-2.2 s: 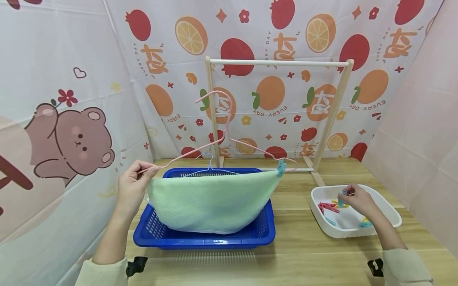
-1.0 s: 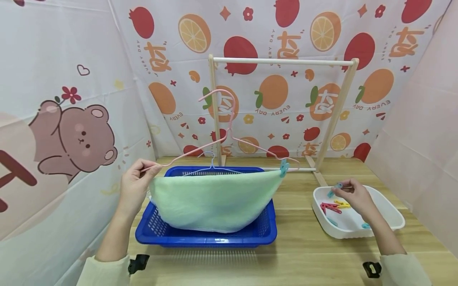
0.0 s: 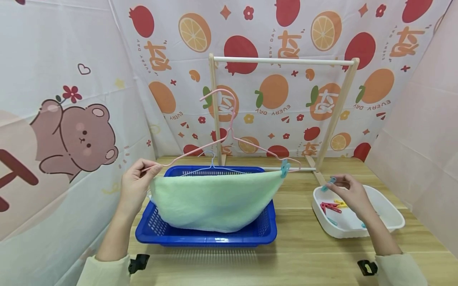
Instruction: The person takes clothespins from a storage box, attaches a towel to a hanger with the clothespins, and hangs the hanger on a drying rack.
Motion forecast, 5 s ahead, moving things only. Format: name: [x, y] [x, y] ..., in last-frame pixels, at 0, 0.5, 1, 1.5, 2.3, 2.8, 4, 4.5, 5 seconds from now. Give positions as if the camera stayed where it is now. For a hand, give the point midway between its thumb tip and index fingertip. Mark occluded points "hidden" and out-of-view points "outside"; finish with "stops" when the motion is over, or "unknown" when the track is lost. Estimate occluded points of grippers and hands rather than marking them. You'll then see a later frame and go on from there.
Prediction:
pink wire hanger: [230, 136] [230, 135] [230, 134] [229, 133] [223, 129] [223, 130] [226, 131] stops
teal clothespin: [328, 185] [318, 183] [307, 181] [298, 178] [290, 177] [285, 176] [268, 177] [263, 176] [260, 177]
teal clothespin: [285, 168] [285, 168] [284, 167] [284, 166] [279, 160] stops
right hand: [319, 181] [308, 178] [297, 177] [289, 174] [281, 172] [275, 171] [258, 172] [253, 172] [249, 172]

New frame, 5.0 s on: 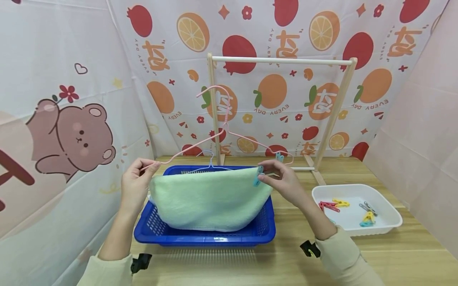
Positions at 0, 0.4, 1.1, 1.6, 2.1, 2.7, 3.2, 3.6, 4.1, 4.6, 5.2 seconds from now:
teal clothespin: [258, 176] [254, 175] [245, 172] [241, 171] [236, 169] [228, 168] [223, 166] [219, 166] [216, 165] [209, 163] [199, 166]
right hand: [247, 172] [242, 169] [234, 168] [229, 166] [224, 165] [216, 166] [212, 164] [208, 165] [204, 164] [197, 162] [186, 166]

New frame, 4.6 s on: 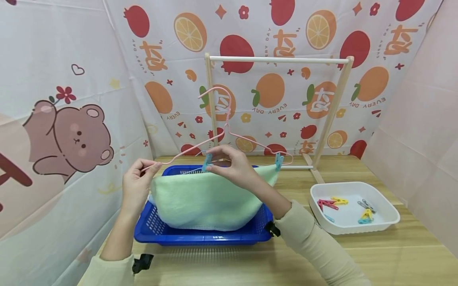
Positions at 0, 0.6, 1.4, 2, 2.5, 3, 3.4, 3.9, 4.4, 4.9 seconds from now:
light green towel: [213, 200] [213, 202] [212, 205] [211, 207] stops
teal clothespin: [207, 163] [197, 166] [179, 171] [170, 170] [167, 175] stops
right hand: [195, 162] [185, 166] [166, 170] [159, 170] [154, 174] [151, 174] [148, 175] [150, 176] [151, 175] [153, 172]

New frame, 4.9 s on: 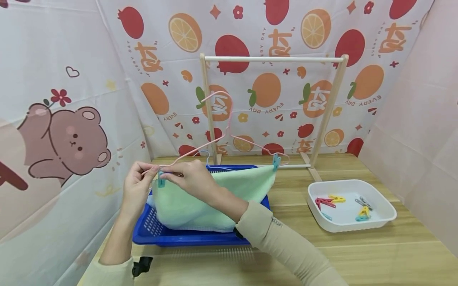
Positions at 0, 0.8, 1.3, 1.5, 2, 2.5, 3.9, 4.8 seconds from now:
pink wire hanger: [228, 133] [226, 134] [225, 136] [225, 136] [224, 136] [222, 135] [221, 130] [237, 118]
light green towel: [205, 208] [212, 200] [212, 201] [212, 201] [213, 201] [212, 201] [214, 199] [226, 191]
teal clothespin: [162, 179] [160, 179] [158, 179] [158, 180] [159, 177] [158, 176] [157, 172] [167, 162]
teal clothespin: [276, 162] [275, 162] [276, 165] [276, 165] [278, 166] [278, 167] [281, 166] [298, 158]
left hand: [142, 167] [141, 168] [140, 168] [139, 169] [133, 169] [130, 171] [127, 169] [136, 158]
right hand: [149, 173] [277, 146] [274, 157] [276, 157] [279, 160] [280, 161] [284, 159] [303, 150]

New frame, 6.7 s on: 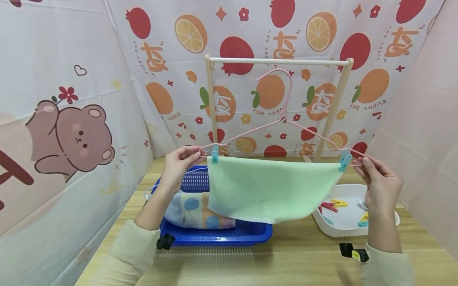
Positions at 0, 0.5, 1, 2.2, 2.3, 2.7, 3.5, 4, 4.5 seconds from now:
pink wire hanger: [284, 118] [286, 116] [291, 114] [292, 114] [293, 113] [296, 111] [302, 104] [314, 96] [324, 88]
light green towel: [272, 188] [275, 187] [279, 186] [282, 186] [283, 185] [285, 183] [289, 179] [300, 169] [311, 163]
teal clothespin: [215, 155] [219, 151] [223, 148] [228, 145] [229, 144] [232, 142] [237, 136] [246, 127] [256, 118]
teal clothespin: [345, 162] [347, 161] [352, 161] [353, 161] [355, 161] [357, 159] [364, 156] [376, 151] [387, 146]
left hand: [188, 151] [191, 147] [195, 144] [201, 143] [202, 142] [205, 140] [210, 134] [217, 127] [227, 118]
right hand: [356, 157] [358, 157] [365, 160] [367, 162] [368, 162] [371, 160] [380, 158] [395, 154] [406, 150]

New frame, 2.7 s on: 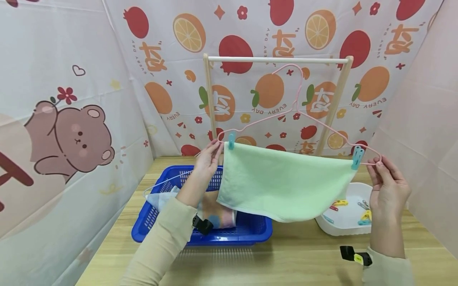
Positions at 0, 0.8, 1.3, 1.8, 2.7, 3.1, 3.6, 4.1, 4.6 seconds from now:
pink wire hanger: [296, 110] [301, 103] [313, 94] [323, 87] [328, 80] [323, 85] [318, 91] [317, 93] [315, 94]
light green towel: [285, 182] [288, 178] [299, 168] [310, 162] [322, 150] [319, 151] [313, 156] [309, 156] [307, 154]
teal clothespin: [231, 141] [237, 135] [245, 126] [255, 117] [267, 109] [264, 114] [262, 120] [262, 118] [267, 115]
teal clothespin: [357, 158] [363, 155] [376, 150] [387, 144] [394, 123] [388, 123] [377, 133] [369, 138] [362, 140]
left hand: [204, 140] [209, 134] [216, 127] [226, 117] [239, 110] [237, 113] [236, 118] [229, 119] [213, 123]
right hand: [371, 159] [380, 157] [395, 153] [406, 148] [414, 123] [408, 122] [392, 133] [383, 138] [375, 142]

